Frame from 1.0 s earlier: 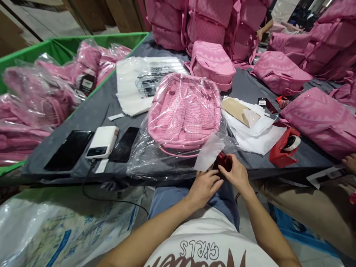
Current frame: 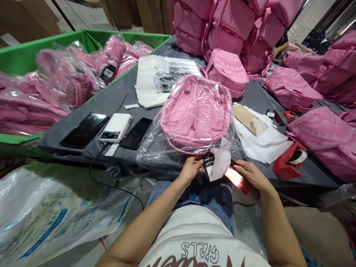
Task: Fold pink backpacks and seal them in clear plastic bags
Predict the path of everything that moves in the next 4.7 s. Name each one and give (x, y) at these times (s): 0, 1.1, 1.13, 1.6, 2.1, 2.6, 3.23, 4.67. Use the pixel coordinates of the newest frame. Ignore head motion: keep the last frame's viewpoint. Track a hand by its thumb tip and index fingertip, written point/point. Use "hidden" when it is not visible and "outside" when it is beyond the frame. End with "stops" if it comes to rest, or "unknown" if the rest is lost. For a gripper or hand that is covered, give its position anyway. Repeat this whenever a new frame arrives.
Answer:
red and black hang tags with white paper: (221, 168) (212, 175) (213, 175) (210, 175) (216, 183) (215, 183) (215, 181) hidden
left hand: (209, 159)/(205, 158) (213, 166)/(208, 161) (213, 166)/(208, 161) (215, 169)/(212, 168) (217, 169)/(219, 166) (215, 171)/(213, 170) (208, 204)/(203, 210) unknown
right hand: (232, 165)/(228, 168) (217, 171)/(217, 167) (217, 171)/(218, 168) (220, 157)/(221, 160) (210, 193)/(211, 199) (228, 174)/(226, 165) (218, 183)/(220, 187) (248, 162)/(246, 159)

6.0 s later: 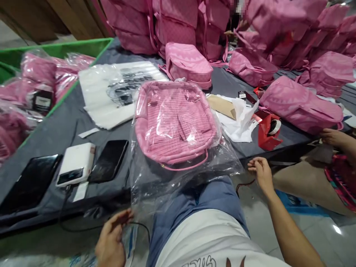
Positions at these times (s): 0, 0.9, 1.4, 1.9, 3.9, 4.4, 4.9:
pink backpack in clear plastic bag: (175, 124) (178, 124) (179, 125) (178, 125) hidden hidden (165, 127)
left hand: (128, 217)/(131, 211) (126, 192)/(113, 181) (117, 188)/(130, 184) (169, 167)/(158, 158) unknown
right hand: (251, 160)/(252, 162) (243, 155)/(245, 145) (249, 145)/(243, 148) (236, 135)/(232, 140) (274, 134)/(275, 140) (279, 134)/(280, 139) (258, 138)/(259, 148)

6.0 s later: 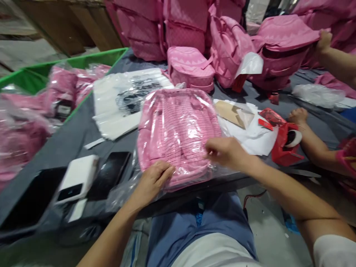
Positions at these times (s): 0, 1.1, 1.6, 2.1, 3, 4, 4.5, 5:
pink backpack in clear plastic bag: (178, 136) hidden (172, 139) (171, 141) (169, 138) (182, 132) (130, 145) hidden
right hand: (199, 153)/(208, 153) (254, 156)/(252, 159) (294, 147)/(298, 155) unknown

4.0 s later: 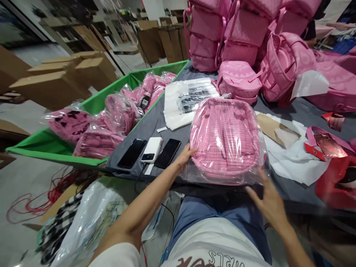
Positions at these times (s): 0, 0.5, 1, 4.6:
pink backpack in clear plastic bag: (225, 139) (235, 138) (113, 85) (113, 85)
pink patterned backpack: (238, 81) (238, 81) (238, 81) (225, 160)
left hand: (199, 148)/(199, 144) (198, 176)/(189, 146) (178, 136)/(178, 139) (177, 109)/(180, 114)

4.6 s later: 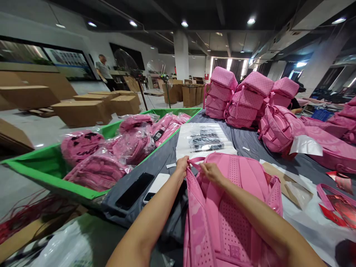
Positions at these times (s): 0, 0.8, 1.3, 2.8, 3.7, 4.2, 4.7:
pink patterned backpack: (234, 211) (242, 224) (239, 217) (251, 205) (233, 218) (234, 238) (230, 219)
left hand: (191, 150)/(192, 154) (232, 159)/(225, 157) (265, 178)/(267, 178) (258, 187)/(254, 187) (223, 164)/(221, 156) (221, 178)/(219, 177) unknown
right hand: (199, 163)/(198, 171) outside (271, 168)/(275, 172) (279, 154)/(280, 152) (241, 169)/(243, 163) (242, 187)/(241, 180) (235, 165)/(238, 164)

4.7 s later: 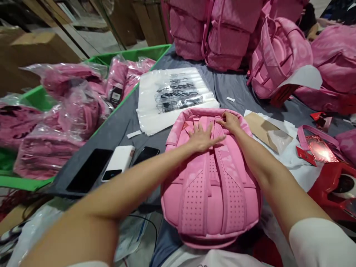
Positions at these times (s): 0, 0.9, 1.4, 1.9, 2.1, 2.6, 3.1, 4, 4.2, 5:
pink patterned backpack: (210, 177) (212, 168) (207, 156) (211, 159) (210, 160) (209, 180) (212, 180) (215, 158) (210, 161) (209, 195)
clear plastic bag with black print: hidden hidden hidden hidden hidden hidden hidden (174, 96) (167, 92) (170, 112)
right hand: (217, 122)/(221, 120) (224, 127)/(225, 121) (208, 165)/(205, 158) (208, 178)/(204, 177) (203, 214)/(205, 211) (204, 191)/(203, 191) (216, 131)/(211, 121) (175, 100)/(176, 103) (185, 73)/(186, 75) (190, 119)/(192, 126)

